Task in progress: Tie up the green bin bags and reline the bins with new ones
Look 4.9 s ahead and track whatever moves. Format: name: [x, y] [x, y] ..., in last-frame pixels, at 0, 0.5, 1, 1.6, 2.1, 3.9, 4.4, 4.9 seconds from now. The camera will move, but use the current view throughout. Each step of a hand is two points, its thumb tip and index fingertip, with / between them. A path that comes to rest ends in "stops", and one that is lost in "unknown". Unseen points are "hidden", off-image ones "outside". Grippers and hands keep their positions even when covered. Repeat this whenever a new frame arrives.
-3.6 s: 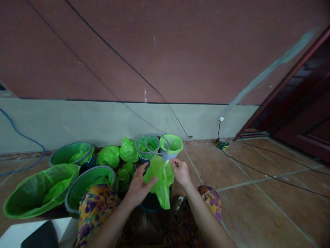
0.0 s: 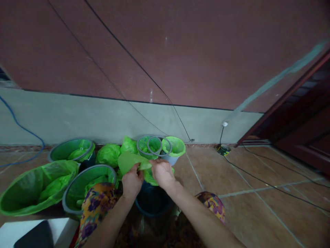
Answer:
green bin bag: [140, 167] [148, 138] [163, 153] [156, 173] [185, 183] [154, 196] [144, 194] [147, 192]
left hand: [140, 170]/[139, 164] [133, 157]/[132, 151] [123, 161]/[124, 156] [121, 163]/[121, 161] [146, 179]/[150, 185] [136, 188]/[133, 182] [123, 188]/[121, 181] unknown
right hand: [153, 167]/[149, 167] [182, 142]/[176, 136] [208, 156]/[202, 149] [183, 216]/[176, 213] [162, 221]/[157, 224] unknown

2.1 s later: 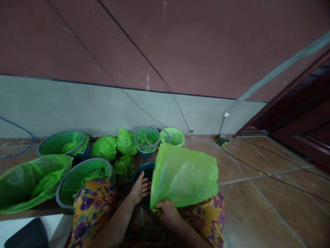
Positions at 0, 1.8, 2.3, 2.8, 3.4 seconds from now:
green bin bag: [184, 176] [152, 192] [141, 190] [145, 187] [169, 170]
left hand: [144, 173]/[149, 179] [133, 185]/[129, 178] [118, 186]/[116, 177] unknown

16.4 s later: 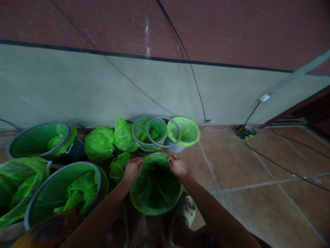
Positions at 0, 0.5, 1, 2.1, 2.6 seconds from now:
green bin bag: [156, 184] [157, 184] [156, 183] [155, 185] [165, 177]
small blue bin: [156, 187] [156, 187] [156, 187] [155, 187] [165, 178]
left hand: [142, 164]/[145, 164] [152, 157]/[154, 155] [151, 159]/[150, 153] [150, 162]/[151, 155] [153, 156]/[151, 151]
right hand: [170, 161]/[168, 161] [163, 154]/[160, 154] unknown

